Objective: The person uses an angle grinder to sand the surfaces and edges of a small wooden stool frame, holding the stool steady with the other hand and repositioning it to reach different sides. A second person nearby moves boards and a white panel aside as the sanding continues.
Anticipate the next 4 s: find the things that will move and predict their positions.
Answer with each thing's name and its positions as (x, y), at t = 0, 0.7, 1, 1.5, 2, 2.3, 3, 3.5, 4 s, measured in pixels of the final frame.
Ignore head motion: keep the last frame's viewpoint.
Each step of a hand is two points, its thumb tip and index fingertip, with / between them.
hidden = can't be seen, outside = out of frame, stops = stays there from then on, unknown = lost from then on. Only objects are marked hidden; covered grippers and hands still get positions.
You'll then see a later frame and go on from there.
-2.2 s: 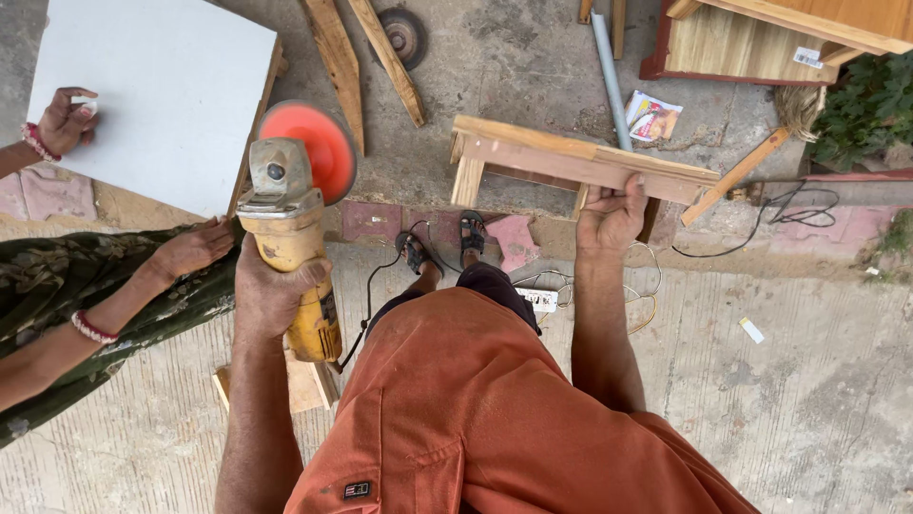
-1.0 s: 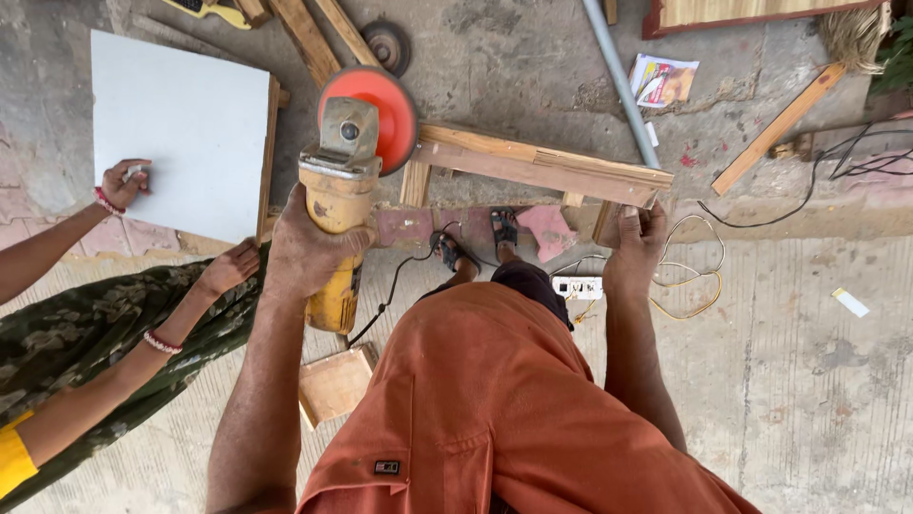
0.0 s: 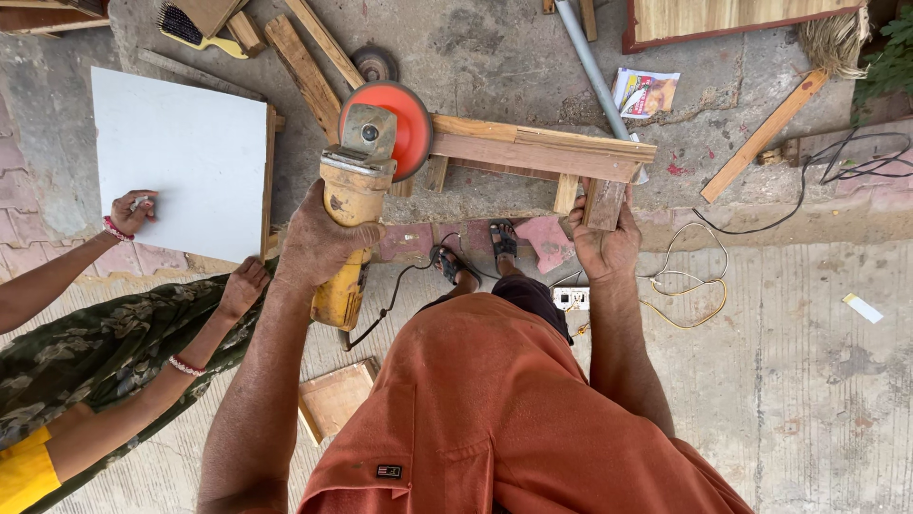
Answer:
yellow angle grinder with orange disc: (355, 197) (385, 205) (416, 207) (352, 196) (420, 196) (480, 194) (520, 184) (561, 190) (410, 170)
small wooden stool with brown top: (521, 154) (518, 150) (520, 137) (520, 140) (505, 144) (491, 146) (486, 144) (489, 139) (517, 139)
left hand: (382, 235)/(351, 191) (415, 243)/(381, 196) (435, 248)/(402, 196) (381, 226)/(349, 188) (441, 234)/(413, 189) (496, 233)/(475, 173) (533, 224)/(512, 163) (573, 231)/(556, 178) (433, 206)/(408, 159)
right hand: (626, 196)/(619, 173) (625, 194)/(623, 169) (627, 186)/(619, 161) (628, 189)/(603, 169) (622, 191)/(597, 173) (613, 196)/(601, 176) (609, 198)/(610, 171) (613, 199)/(603, 176) (626, 188)/(602, 169)

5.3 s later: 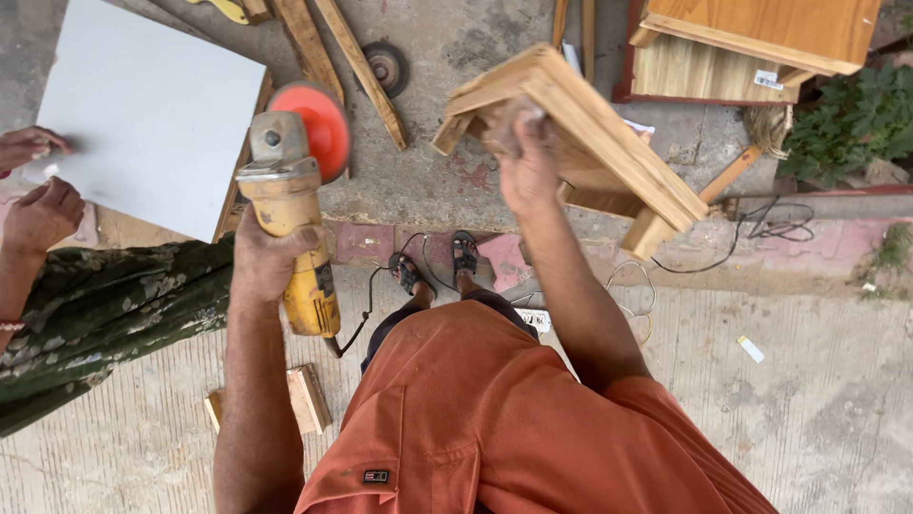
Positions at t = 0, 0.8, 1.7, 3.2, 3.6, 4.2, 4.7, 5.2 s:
yellow angle grinder with orange disc: (292, 214) (277, 204) (340, 206) (390, 206) (412, 218) (418, 212) (482, 210) (472, 201)
small wooden stool with brown top: (571, 143) (519, 186) (517, 175) (521, 167) (531, 163) (526, 162) (491, 170) (492, 158)
left hand: (319, 232)/(288, 196) (308, 229)/(276, 183) (368, 239)/(334, 196) (420, 237)/(378, 197) (433, 254)/(397, 207) (438, 249)/(403, 197) (492, 250)/(471, 191) (490, 242)/(462, 189)
right hand: (529, 118)/(515, 102) (590, 232)/(643, 227) (600, 222)/(592, 213) (602, 215)/(593, 207) (609, 211)/(598, 205) (605, 209)/(595, 202) (596, 229)/(577, 213) (598, 220)/(580, 200)

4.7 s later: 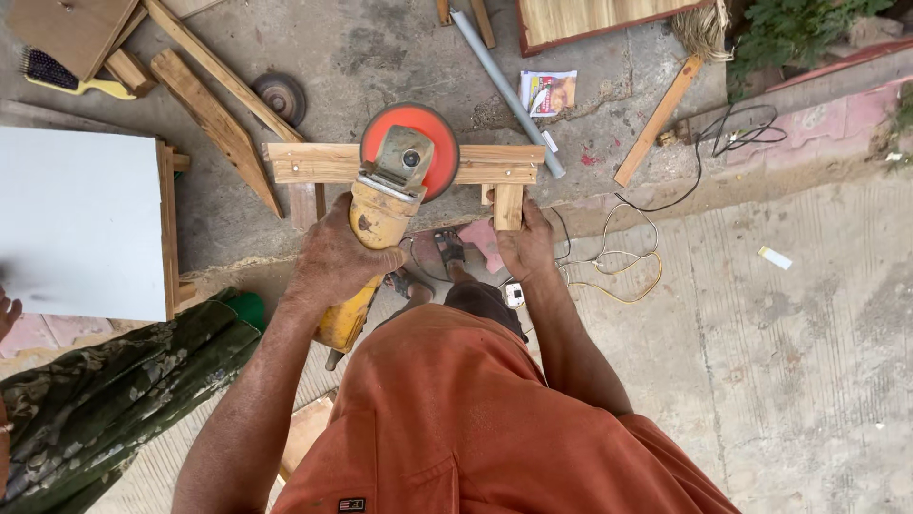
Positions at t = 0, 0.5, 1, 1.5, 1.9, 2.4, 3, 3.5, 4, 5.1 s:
yellow angle grinder with orange disc: (379, 221) (367, 215) (423, 195) (458, 188) (344, 202) (235, 282) (206, 327) (200, 320) (229, 289) (311, 226)
small wooden stool with brown top: (405, 167) (397, 157) (395, 154) (392, 154) (400, 152) (420, 146) (490, 109) (487, 116) (486, 143) (488, 143)
left hand: (400, 261)/(366, 205) (396, 252)/(357, 204) (439, 237)/(408, 174) (470, 233)/(444, 165) (373, 236)/(337, 195) (271, 300)/(229, 260) (240, 340)/(205, 317) (237, 339)/(203, 311) (268, 306)/(224, 275) (347, 253)/(305, 218)
right hand: (531, 195)/(509, 184) (526, 187)/(504, 171) (523, 184)/(502, 169) (521, 186)/(499, 176) (525, 185)/(502, 172) (540, 168)/(518, 149) (426, 90)/(437, 73) (382, 119)/(396, 99) (434, 152)/(431, 140) (514, 187)/(492, 146)

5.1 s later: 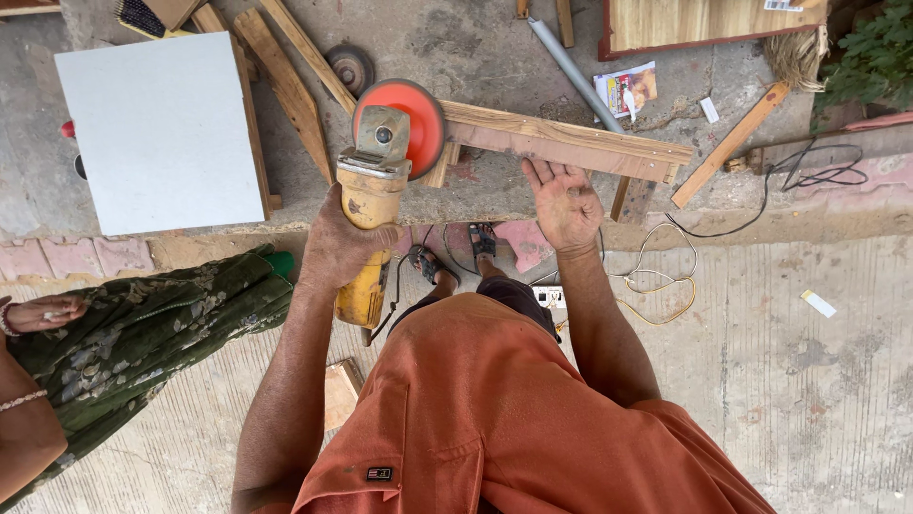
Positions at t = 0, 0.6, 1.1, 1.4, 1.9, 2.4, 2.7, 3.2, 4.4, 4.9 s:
yellow angle grinder with orange disc: (372, 203) (393, 198) (318, 270) (300, 311) (314, 342) (320, 388) (317, 408) (309, 419) (294, 384) (266, 343)
small wooden stool with brown top: (556, 146) (550, 140) (562, 96) (505, 40) outside outside (58, 64) hidden (77, 445) (77, 445)
small wooden stool with white top: (165, 134) (165, 134) (165, 134) (165, 134) (165, 134) (165, 134) (165, 134) (165, 134) (109, 93) (385, 75)
left hand: (402, 234)/(367, 194) (420, 235)/(386, 189) (350, 291)/(313, 262) (325, 322)/(298, 306) (340, 341)/(313, 338) (340, 377)/(319, 382) (334, 394)/(316, 399) (324, 406)/(308, 409) (309, 377)/(295, 374) (286, 347)/(271, 332)
right hand: (575, 194)/(560, 149) (584, 178)/(561, 135) (580, 99)/(578, 85) (528, 43)/(526, 30) outside (40, 4)/outside outside unknown

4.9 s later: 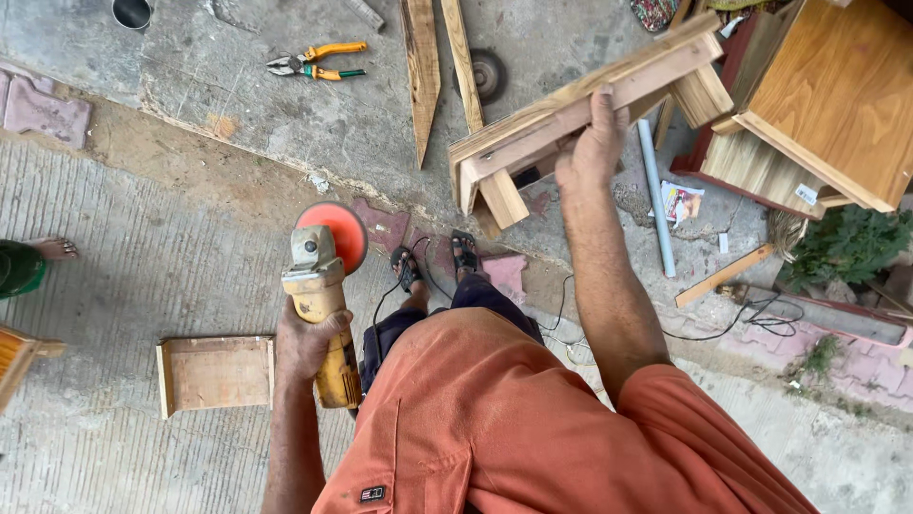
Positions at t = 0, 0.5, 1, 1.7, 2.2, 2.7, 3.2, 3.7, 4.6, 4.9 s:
yellow angle grinder with orange disc: (321, 304) (341, 272) (389, 254) (440, 217) (429, 216) (438, 199) (450, 196) (505, 205) stops
small wooden stool with white top: (588, 121) (581, 155) (580, 162) (559, 166) (570, 169) (563, 160) (564, 157) stops
left hand: (347, 316)/(325, 293) (364, 288)/(345, 257) (420, 280)/(384, 242) (467, 244)/(431, 204) (457, 249)/(419, 208) (463, 232)/(426, 191) (477, 226)/(441, 182) (521, 241)/(485, 188) stops
right hand: (602, 93)/(607, 83) (605, 152)/(597, 143) (605, 183)/(603, 159) (562, 216)/(557, 184) (650, 227)/(621, 210) (639, 207)/(617, 200) (638, 206)/(618, 196) (644, 203)/(624, 193) stops

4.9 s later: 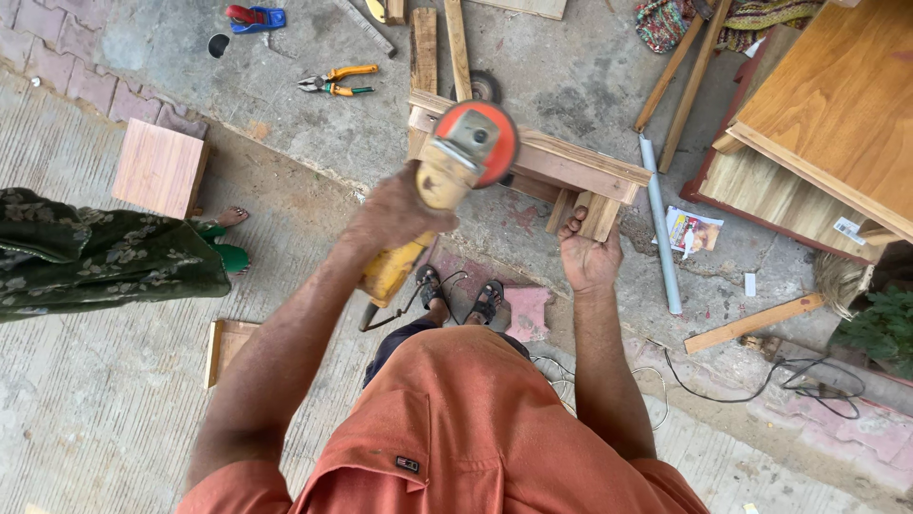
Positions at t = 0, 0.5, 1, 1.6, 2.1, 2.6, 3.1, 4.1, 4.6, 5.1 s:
yellow angle grinder with orange disc: (438, 193) (479, 192) (537, 197) (506, 174) (367, 154) (312, 187) (284, 192) (227, 226) (248, 210) (277, 209)
small wooden stool with white top: (525, 157) (508, 158) (511, 143) (511, 145) (513, 156) (554, 125) (538, 139) (512, 130) (510, 140) (506, 159)
left hand: (450, 227)/(427, 182) (489, 226)/(467, 174) (541, 239)/(523, 176) (518, 215)/(497, 163) (389, 176)/(369, 143) (333, 202)/(317, 172) (303, 211)/(288, 180) (254, 241)/(234, 218) (269, 227)/(252, 198) (302, 227)/(281, 197)
right hand: (616, 216)/(594, 203) (610, 218)/(585, 203) (615, 203)/(593, 191) (613, 205)/(588, 191) (613, 212)/(587, 200) (663, 157)/(621, 136) (438, 113)/(453, 96) (420, 80)/(435, 74) (534, 194)/(505, 176) (586, 211)/(569, 207)

